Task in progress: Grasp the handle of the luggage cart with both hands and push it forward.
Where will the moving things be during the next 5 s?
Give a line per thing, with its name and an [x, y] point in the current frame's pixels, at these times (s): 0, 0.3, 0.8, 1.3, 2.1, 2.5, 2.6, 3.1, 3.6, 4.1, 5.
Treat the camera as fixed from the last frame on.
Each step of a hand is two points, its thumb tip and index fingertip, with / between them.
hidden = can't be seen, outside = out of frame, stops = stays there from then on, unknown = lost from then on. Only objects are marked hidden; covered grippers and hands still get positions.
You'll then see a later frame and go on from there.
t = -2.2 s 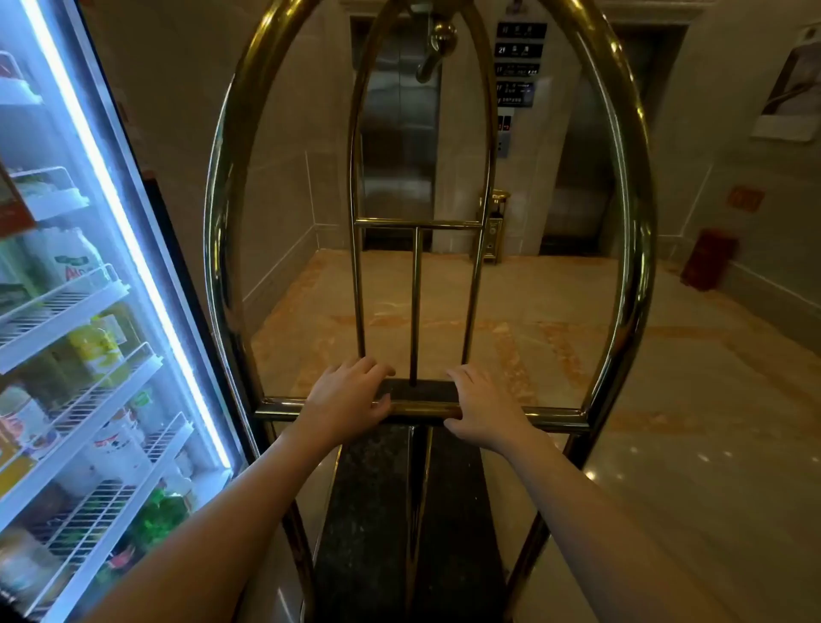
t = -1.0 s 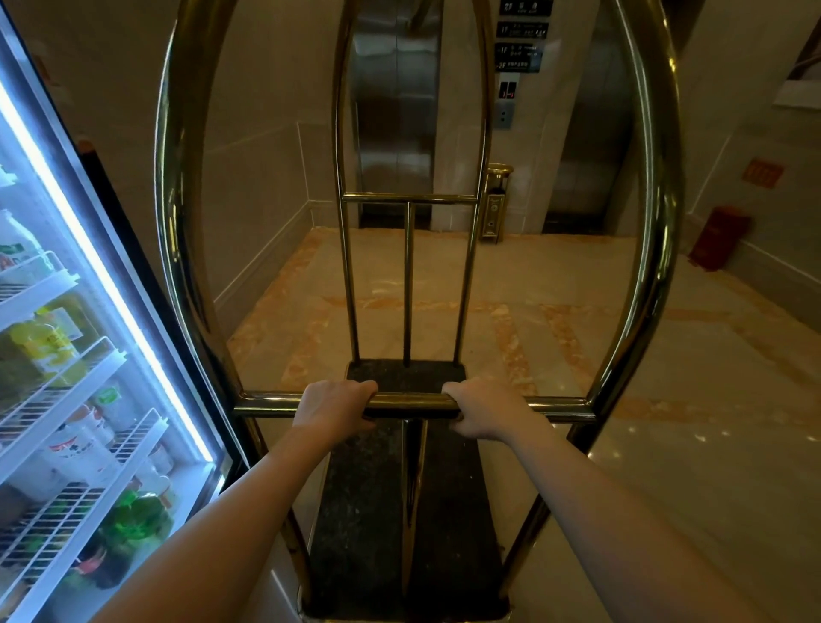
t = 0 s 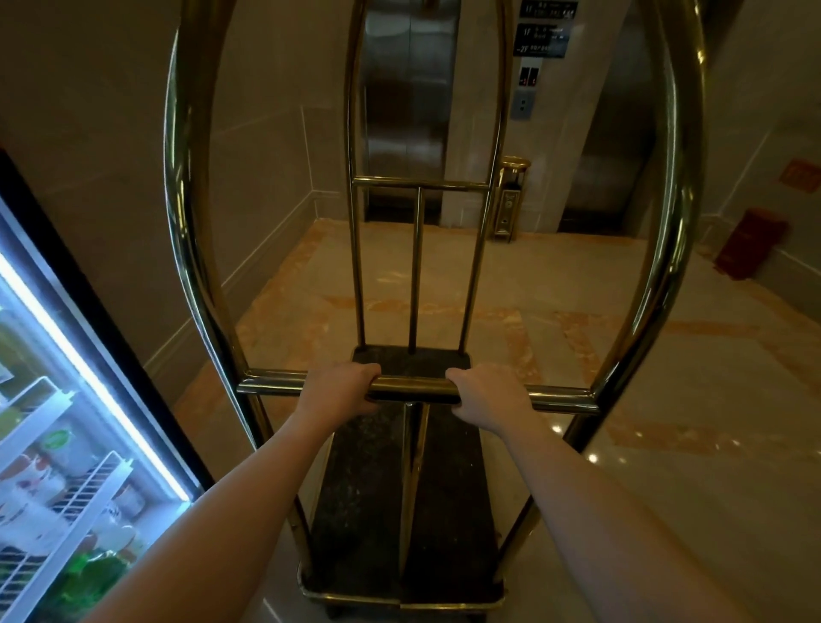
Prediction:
brass luggage cart: [416, 389] [406, 354] [404, 304] [409, 265] [415, 222] [419, 205] [420, 202] [424, 188] [427, 176] [429, 168] [423, 153]
left hand: [377, 396]/[378, 379] [372, 362]/[372, 346] [374, 310]/[375, 298] [384, 270]/[384, 261] [396, 225]/[396, 219] [402, 209]/[401, 204] [403, 205]/[403, 200] [409, 190]/[409, 186] [413, 179]/[413, 177] [416, 171]/[417, 168] [412, 155]/[413, 152]
right hand: [446, 400]/[449, 390] [434, 363]/[436, 353] [426, 310]/[427, 299] [429, 267]/[431, 259] [430, 224]/[433, 217] [433, 207]/[435, 202] [434, 204]/[436, 198] [437, 191]/[439, 186] [439, 179]/[440, 175] [439, 168]/[441, 165] [433, 154]/[434, 152]

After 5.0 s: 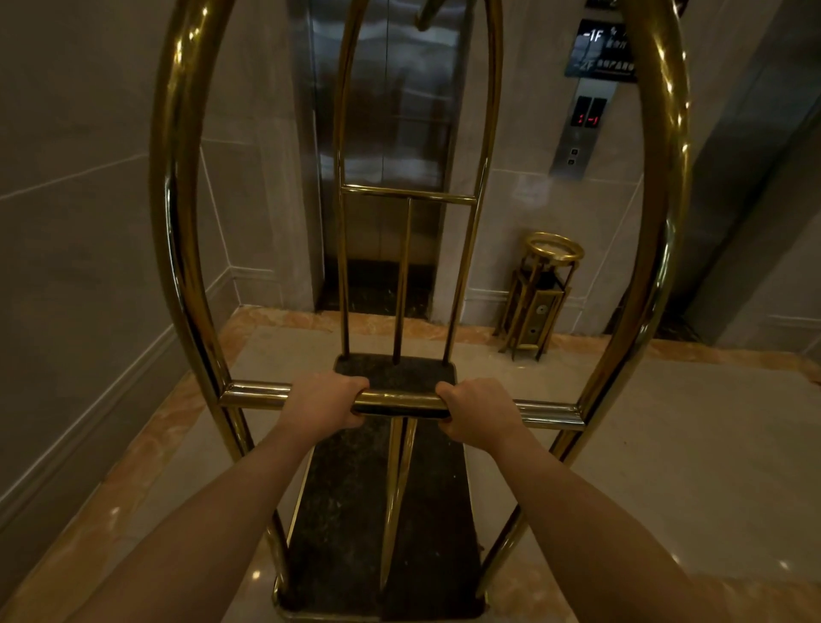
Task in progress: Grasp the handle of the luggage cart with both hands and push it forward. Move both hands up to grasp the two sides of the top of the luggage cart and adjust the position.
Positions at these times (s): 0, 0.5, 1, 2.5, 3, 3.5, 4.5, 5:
brass luggage cart: [403, 403] [401, 338] [404, 296] [411, 254] [411, 251] [412, 249] [411, 240] [413, 230]
left hand: [363, 412]/[366, 396] [370, 342]/[371, 332] [380, 299]/[379, 291] [389, 255]/[389, 249] [391, 252]/[390, 245] [399, 250]/[391, 241] [320, 171]/[305, 165] [321, 175]/[305, 164]
right hand: [436, 412]/[441, 398] [429, 345]/[432, 331] [426, 303]/[428, 294] [429, 257]/[429, 248] [429, 255]/[430, 247] [434, 255]/[432, 246] [433, 256]/[430, 244] [513, 178]/[532, 150]

